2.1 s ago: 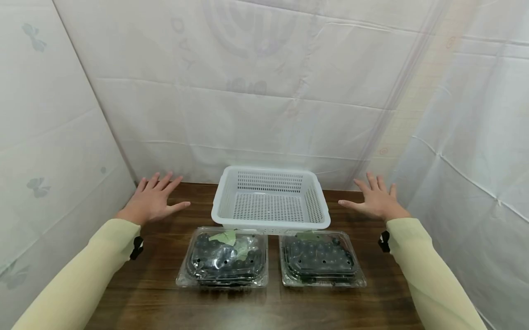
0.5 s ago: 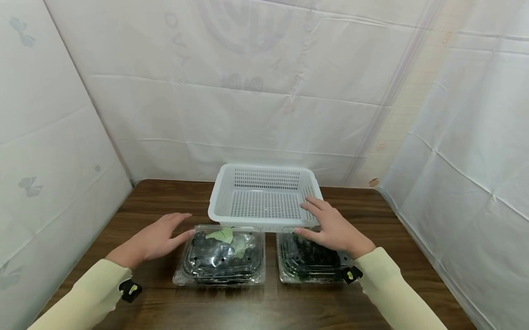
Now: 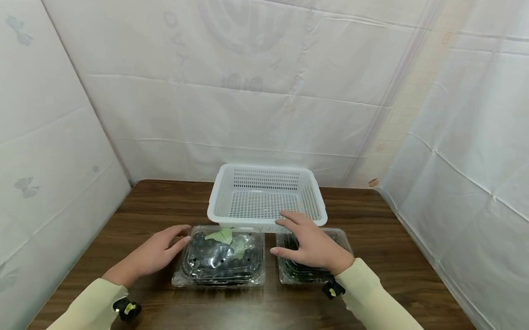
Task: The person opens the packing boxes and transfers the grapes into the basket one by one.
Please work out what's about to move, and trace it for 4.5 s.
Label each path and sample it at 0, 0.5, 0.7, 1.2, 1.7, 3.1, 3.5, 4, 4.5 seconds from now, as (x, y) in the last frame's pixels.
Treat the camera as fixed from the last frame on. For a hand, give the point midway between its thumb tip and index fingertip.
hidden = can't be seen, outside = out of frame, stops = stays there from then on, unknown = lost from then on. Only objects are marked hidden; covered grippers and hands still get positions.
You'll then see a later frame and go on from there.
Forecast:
left hand: (183, 233) (179, 236) (178, 240) (180, 246) (178, 248) (178, 253) stops
right hand: (267, 236) (249, 249) (244, 255) (228, 266) (219, 271) (199, 273) (195, 273) (193, 272) (191, 274)

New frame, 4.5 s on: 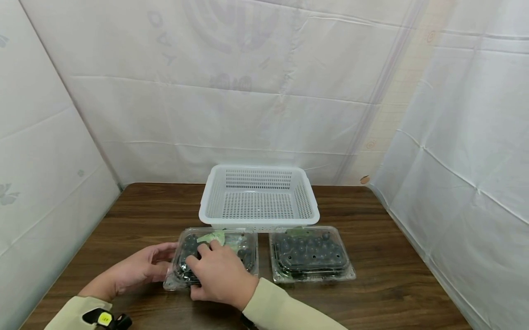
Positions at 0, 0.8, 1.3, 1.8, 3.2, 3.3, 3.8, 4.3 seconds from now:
right hand: (183, 277) (178, 278) (177, 279) (175, 280) (162, 283) (162, 283) (171, 280) (174, 283)

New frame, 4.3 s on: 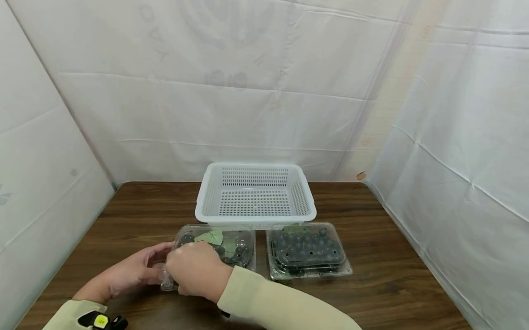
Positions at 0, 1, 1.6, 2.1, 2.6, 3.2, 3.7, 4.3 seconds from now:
right hand: (170, 282) (180, 273) (193, 273) (208, 272) (218, 271) (225, 272) stops

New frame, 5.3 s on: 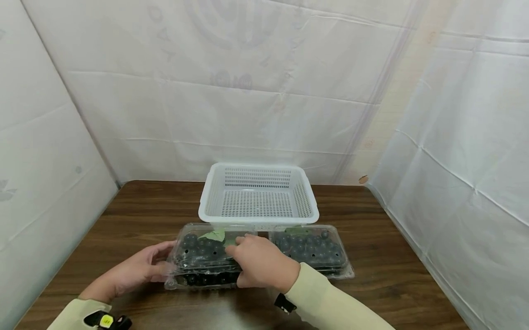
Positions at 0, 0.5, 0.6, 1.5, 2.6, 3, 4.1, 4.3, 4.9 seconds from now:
clear plastic clamshell box of dark grapes: (212, 258) (212, 257) (212, 257) (206, 258) (192, 260) (186, 259) (168, 251) (166, 249) (161, 246)
left hand: (170, 255) (170, 253) (171, 255) (166, 253) (150, 255) (145, 251) (135, 229) (135, 226) (138, 219)
right hand: (228, 267) (227, 254) (225, 253) (220, 247) (203, 237) (196, 227) (193, 205) stops

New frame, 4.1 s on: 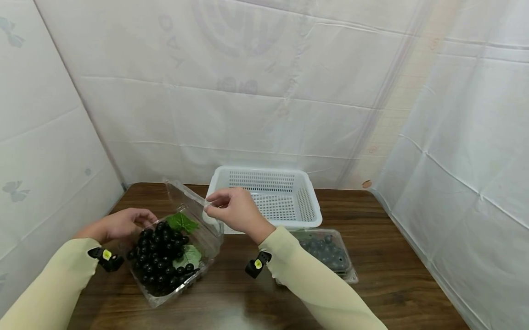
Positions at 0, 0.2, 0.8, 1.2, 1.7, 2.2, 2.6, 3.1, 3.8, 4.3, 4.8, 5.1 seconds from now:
clear plastic clamshell box of dark grapes: (173, 252) (171, 250) (166, 248) (164, 246) (164, 247) (164, 248) (164, 248) (163, 249) (159, 254) (160, 259) (162, 265) (164, 267)
left hand: (141, 230) (140, 228) (144, 220) (147, 216) (141, 216) (119, 224) (118, 246) (117, 248) (108, 250) (108, 252) (110, 253) (112, 254)
right hand: (198, 207) (199, 207) (201, 210) (200, 212) (197, 210) (194, 206) (197, 206) (197, 214) (198, 227) (200, 240) (205, 255) (212, 259)

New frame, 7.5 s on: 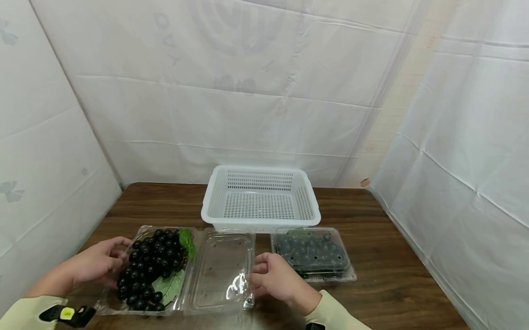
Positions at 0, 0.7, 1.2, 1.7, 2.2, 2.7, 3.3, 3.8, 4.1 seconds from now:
clear plastic clamshell box of dark grapes: (179, 270) (180, 271) (179, 270) (180, 271) (180, 270) (183, 271) (192, 272) (202, 272) (204, 272)
left hand: (120, 255) (121, 256) (122, 256) (122, 255) (122, 254) (125, 255) (135, 256) (145, 256) (146, 256)
right hand: (243, 271) (223, 275) (191, 271) (181, 264) (183, 277) (185, 277) (196, 276) (203, 270) (205, 270)

